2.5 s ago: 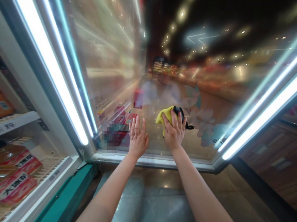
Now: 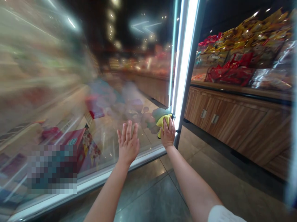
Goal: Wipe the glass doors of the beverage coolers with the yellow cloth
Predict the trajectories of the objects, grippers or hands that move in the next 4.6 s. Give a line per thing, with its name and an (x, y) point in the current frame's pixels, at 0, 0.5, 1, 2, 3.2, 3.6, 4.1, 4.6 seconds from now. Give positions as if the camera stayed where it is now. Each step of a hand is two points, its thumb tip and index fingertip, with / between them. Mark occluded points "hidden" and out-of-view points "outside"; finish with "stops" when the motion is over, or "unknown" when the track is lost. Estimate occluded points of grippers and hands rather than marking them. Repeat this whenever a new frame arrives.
yellow and black cloth: (165, 123) (166, 118) (160, 116) (133, 110) (114, 127) (89, 121) (78, 121) (67, 122)
left hand: (137, 139)/(136, 125) (136, 138)/(136, 124) (132, 139)/(131, 124) (112, 140)/(105, 124) (79, 151)/(61, 138) (79, 157)/(63, 142) (51, 167)/(37, 150) (30, 179)/(2, 164)
right hand: (163, 126)/(163, 117) (164, 121)/(164, 111) (158, 120)/(156, 111) (130, 120)/(125, 111) (110, 136)/(101, 131) (86, 136)/(73, 125) (76, 137)/(62, 125) (69, 138)/(51, 129)

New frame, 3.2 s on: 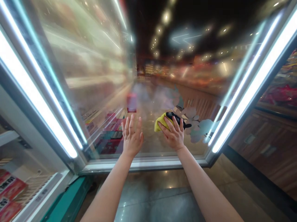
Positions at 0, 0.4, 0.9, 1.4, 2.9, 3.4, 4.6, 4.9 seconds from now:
yellow and black cloth: (169, 121) (156, 112) (149, 110) (144, 109) (111, 119) (100, 120) (78, 123) (93, 114)
left hand: (141, 132)/(140, 119) (139, 137)/(138, 122) (124, 137)/(123, 123) (112, 140)/(107, 125) (97, 148)/(91, 132) (88, 152)/(81, 136) (73, 151)/(62, 137) (77, 148)/(65, 133)
right hand: (163, 129)/(159, 122) (150, 123)/(146, 112) (144, 121)/(140, 110) (141, 121)/(134, 111) (108, 130)/(95, 124) (95, 132)/(83, 127) (71, 133)/(64, 131) (91, 125)/(76, 118)

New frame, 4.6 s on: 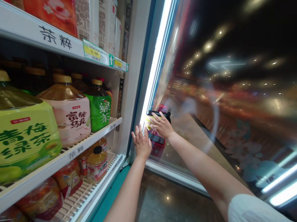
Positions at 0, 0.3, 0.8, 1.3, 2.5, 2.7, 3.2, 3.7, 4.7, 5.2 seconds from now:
yellow and black cloth: (157, 120) (173, 117) (188, 120) (203, 121) (226, 136) (244, 129) (263, 135) (278, 145) (284, 154) (285, 154)
left hand: (148, 139)/(146, 126) (151, 137)/(149, 124) (164, 136)/(161, 122) (175, 134)/(170, 120) (201, 145)/(209, 132) (204, 148)/(213, 134) (224, 147)/(242, 137) (232, 149)/(250, 140) (240, 151)/(259, 146) (253, 149)/(274, 145)
right hand: (152, 126)/(147, 122) (168, 125)/(161, 117) (184, 128)/(178, 119) (198, 131)/(194, 120) (223, 143)/(219, 131) (239, 139)/(236, 127) (256, 146)/(254, 133) (266, 150)/(271, 139) (280, 158)/(291, 147) (284, 160)/(282, 148)

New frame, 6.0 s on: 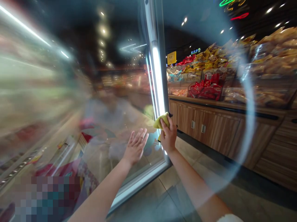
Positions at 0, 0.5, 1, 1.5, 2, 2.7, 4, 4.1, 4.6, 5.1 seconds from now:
yellow and black cloth: (162, 122) (165, 115) (169, 148) (169, 146) (161, 109) (151, 112) (145, 117) (136, 115) (119, 123) (105, 131)
left hand: (142, 145)/(149, 135) (150, 139)/(157, 129) (151, 156)/(157, 144) (149, 158)/(156, 147) (142, 141)/(150, 130) (135, 141)/(143, 129) (100, 159)/(106, 143) (98, 160)/(104, 144) (82, 172)/(88, 151) (66, 185)/(70, 161)
right hand: (164, 128)/(159, 118) (162, 120)/(165, 110) (167, 152)/(168, 144) (168, 152)/(167, 142) (161, 113)/(161, 103) (149, 121)/(143, 113) (139, 124)/(140, 114) (129, 125)/(131, 114) (117, 134)/(112, 122) (101, 145)/(96, 133)

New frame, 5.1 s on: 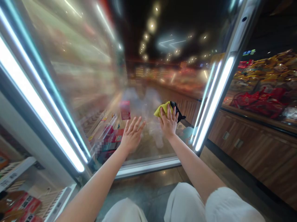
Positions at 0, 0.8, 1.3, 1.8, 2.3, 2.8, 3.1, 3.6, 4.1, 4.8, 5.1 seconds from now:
yellow and black cloth: (167, 110) (158, 114) (146, 113) (136, 113) (123, 114) (108, 115) (92, 121) (85, 125) (81, 136) (73, 120) (51, 121)
left hand: (139, 136)/(145, 123) (124, 137)/(129, 124) (116, 138)/(120, 124) (106, 138)/(106, 123) (94, 141)/(92, 125) (83, 149)/(79, 132) (81, 151)/(77, 134) (78, 155)/(74, 138) (68, 163)/(60, 147) (65, 160)/(55, 142) (57, 162)/(45, 143)
right hand: (161, 119)/(160, 110) (152, 121)/(147, 113) (141, 120)/(134, 114) (131, 121)/(122, 116) (117, 123)/(107, 118) (100, 123)/(92, 119) (85, 131)/(76, 127) (74, 134)/(68, 131) (70, 148)/(68, 147) (57, 128)/(58, 128) (44, 132)/(29, 131)

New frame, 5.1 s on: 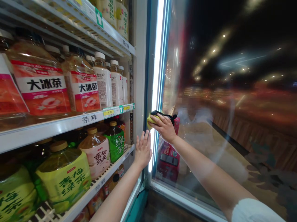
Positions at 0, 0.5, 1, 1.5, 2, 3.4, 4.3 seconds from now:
yellow and black cloth: (159, 120) (155, 87) (155, 121) (155, 152) (155, 159) (168, 117) (169, 106)
left hand: (150, 149)/(151, 133) (150, 133)/(150, 117) (150, 149)/(149, 134) (146, 180)/(149, 163) (149, 186)/(151, 168) (153, 136)/(154, 121) (157, 129)/(157, 114)
right hand: (155, 126)/(149, 123) (148, 93)/(143, 90) (151, 128)/(145, 124) (154, 160)/(146, 156) (154, 166)/(146, 163) (160, 127)/(156, 122) (161, 114)/(157, 110)

